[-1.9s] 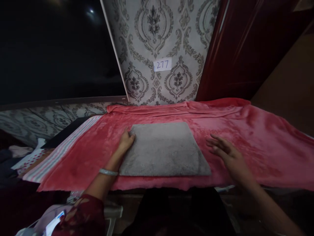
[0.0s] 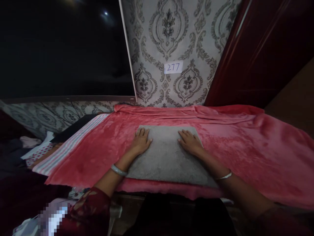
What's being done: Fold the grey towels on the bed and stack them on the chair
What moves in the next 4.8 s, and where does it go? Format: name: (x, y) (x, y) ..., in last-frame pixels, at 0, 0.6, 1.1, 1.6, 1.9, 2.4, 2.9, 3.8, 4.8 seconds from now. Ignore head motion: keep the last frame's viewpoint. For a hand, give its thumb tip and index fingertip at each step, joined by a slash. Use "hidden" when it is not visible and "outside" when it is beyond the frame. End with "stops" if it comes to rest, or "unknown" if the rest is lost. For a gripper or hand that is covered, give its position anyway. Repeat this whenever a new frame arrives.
left hand: (152, 139)/(149, 130) (150, 140)/(148, 131) (150, 139)/(148, 131) (148, 152)/(148, 143) (148, 152)/(147, 143) (148, 152)/(148, 143) (148, 152)/(148, 143) (147, 160)/(148, 148) (150, 133)/(149, 127)
right hand: (178, 138)/(177, 131) (159, 136)/(160, 129) (191, 138)/(191, 131) (150, 162)/(149, 149) (175, 162)/(174, 148) (212, 171)/(207, 157) (218, 178)/(210, 170) (165, 165)/(166, 150) (156, 133)/(155, 127)

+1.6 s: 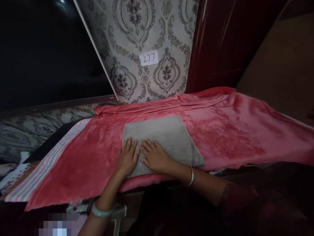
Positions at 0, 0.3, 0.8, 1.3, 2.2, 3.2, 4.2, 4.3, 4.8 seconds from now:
left hand: (137, 151)/(136, 142) (137, 151)/(136, 141) (137, 150)/(136, 141) (138, 150)/(136, 141) (138, 158)/(137, 146) (136, 131)/(135, 125) (125, 132)/(125, 126) (125, 132)/(123, 127) (127, 135)/(129, 128)
right hand: (140, 159)/(137, 147) (164, 154)/(162, 141) (197, 154)/(191, 142) (202, 158)/(195, 153) (156, 159)/(154, 144) (143, 130)/(141, 124) (167, 122)/(169, 116) (157, 124)/(158, 117) (132, 135)/(133, 127)

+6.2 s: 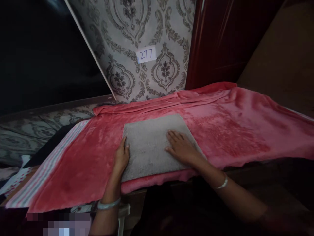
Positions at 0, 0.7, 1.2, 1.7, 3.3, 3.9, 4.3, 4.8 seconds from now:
grey plush towel: (157, 146) (157, 146) (157, 146) (157, 146) (157, 141) (160, 139) stops
left hand: (127, 145)/(126, 137) (126, 151)/(122, 143) (126, 150)/(123, 143) (121, 159)/(125, 148) (129, 128)/(128, 127) (147, 133)/(144, 125) (147, 132)/(142, 125) (146, 134)/(147, 126)
right hand: (165, 148)/(165, 135) (168, 170)/(163, 152) (198, 165)/(190, 151) (203, 146)/(194, 136) (180, 122)/(179, 115) (169, 127)/(169, 118) (176, 125)/(177, 116) (176, 124)/(176, 116)

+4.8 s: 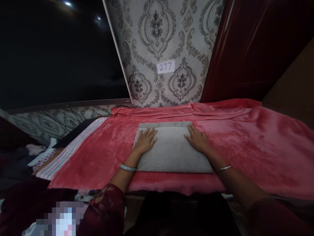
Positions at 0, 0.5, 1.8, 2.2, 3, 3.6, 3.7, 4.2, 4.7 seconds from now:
left hand: (155, 139)/(157, 131) (143, 132)/(146, 128) (151, 145)/(151, 136) (150, 145)/(151, 137) (139, 148)/(142, 139) (140, 148)/(143, 139) (140, 147)/(142, 139) (137, 149)/(142, 141) (137, 148)/(142, 141)
right hand: (186, 135)/(187, 127) (154, 142)/(150, 132) (160, 159)/(161, 145) (197, 158)/(196, 146) (143, 146)/(141, 136) (184, 138)/(187, 130) (186, 138)/(190, 130) (140, 173)/(141, 156) (195, 166)/(197, 152)

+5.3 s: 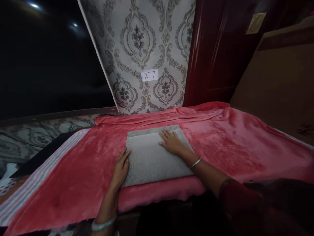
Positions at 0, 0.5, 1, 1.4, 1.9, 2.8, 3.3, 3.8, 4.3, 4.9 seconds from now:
left hand: (126, 159)/(131, 152) (153, 150)/(153, 141) (144, 140)/(142, 134) (123, 134)/(131, 129) (135, 137)/(136, 131) (143, 148)/(144, 141) (145, 155)/(145, 146) (138, 160)/(136, 153) (127, 187)/(132, 165) (125, 175)/(129, 162)
right hand: (159, 143)/(159, 134) (167, 139)/(168, 131) (168, 139)/(170, 131) (153, 145)/(151, 136) (141, 149)/(143, 139) (150, 167)/(149, 154) (182, 161)/(182, 148) (192, 167)/(189, 151) (198, 172)/(192, 154) (202, 164)/(187, 152)

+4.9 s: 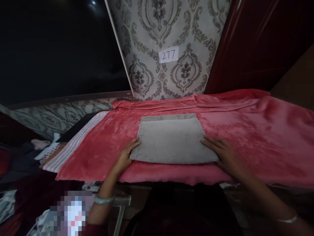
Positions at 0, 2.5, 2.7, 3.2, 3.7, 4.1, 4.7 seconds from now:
left hand: (137, 153)/(141, 143) (144, 130)/(144, 127) (144, 131)/(144, 127) (144, 134)/(143, 123) (143, 127)/(143, 125) (144, 128)/(143, 124) (146, 130)/(145, 124)
right hand: (215, 154)/(200, 141) (195, 123)/(196, 115) (168, 123)/(170, 114) (162, 134)/(164, 124) (165, 124)/(167, 116) (175, 122)/(177, 117) (164, 134)/(165, 123)

